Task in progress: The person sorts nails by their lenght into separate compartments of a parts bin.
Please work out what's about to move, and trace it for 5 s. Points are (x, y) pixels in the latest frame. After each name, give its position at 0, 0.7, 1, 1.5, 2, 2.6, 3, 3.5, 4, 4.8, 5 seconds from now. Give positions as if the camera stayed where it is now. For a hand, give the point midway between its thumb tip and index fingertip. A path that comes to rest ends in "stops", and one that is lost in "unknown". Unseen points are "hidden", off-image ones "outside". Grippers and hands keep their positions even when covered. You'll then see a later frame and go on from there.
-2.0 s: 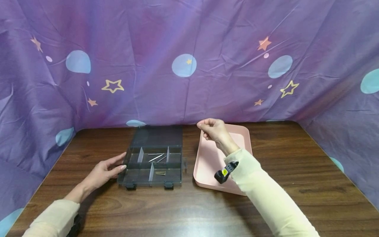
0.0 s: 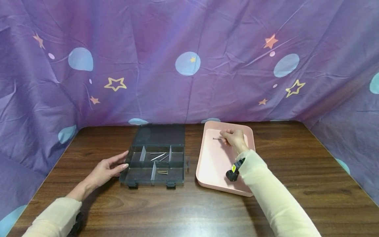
right hand: (226, 134) (225, 137) (224, 138) (224, 138) (223, 139) (224, 141) (224, 141) (224, 141) (224, 141) (225, 139) (226, 138)

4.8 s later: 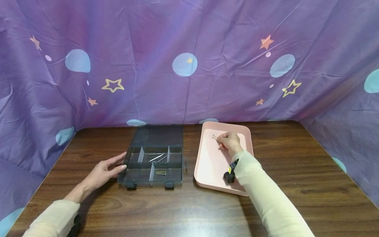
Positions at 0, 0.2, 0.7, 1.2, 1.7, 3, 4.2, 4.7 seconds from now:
short brass nail: (216, 138) (216, 136) (216, 131) (207, 130) (188, 133) (161, 165) (158, 175) (161, 173)
right hand: (223, 139) (224, 138) (223, 134) (213, 132) (195, 135) (170, 165) (168, 172) (169, 171)

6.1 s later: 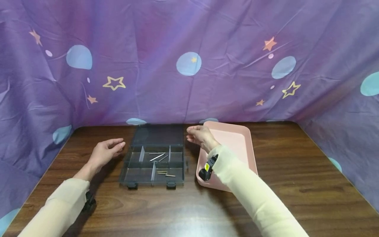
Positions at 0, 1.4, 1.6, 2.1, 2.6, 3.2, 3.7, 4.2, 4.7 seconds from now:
dark translucent parts bin with hinged lid: (156, 157) (156, 154) (155, 153) (155, 150) (154, 150) (153, 151) (152, 156) (153, 163) (152, 163)
left hand: (132, 140) (141, 133) (140, 131) (138, 128) (137, 127) (132, 131) (129, 139) (124, 143) (126, 156)
right hand: (191, 130) (190, 132) (189, 130) (188, 126) (188, 125) (189, 129) (190, 135) (191, 144) (188, 156)

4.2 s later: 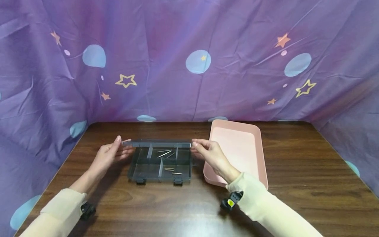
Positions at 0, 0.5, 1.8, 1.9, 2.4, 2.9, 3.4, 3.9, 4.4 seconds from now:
left hand: (134, 139) (136, 151) (140, 163) (140, 163) (141, 167) stops
right hand: (198, 142) (196, 153) (194, 166) (193, 167) (193, 169) (193, 170) (192, 173) (190, 171) (189, 169)

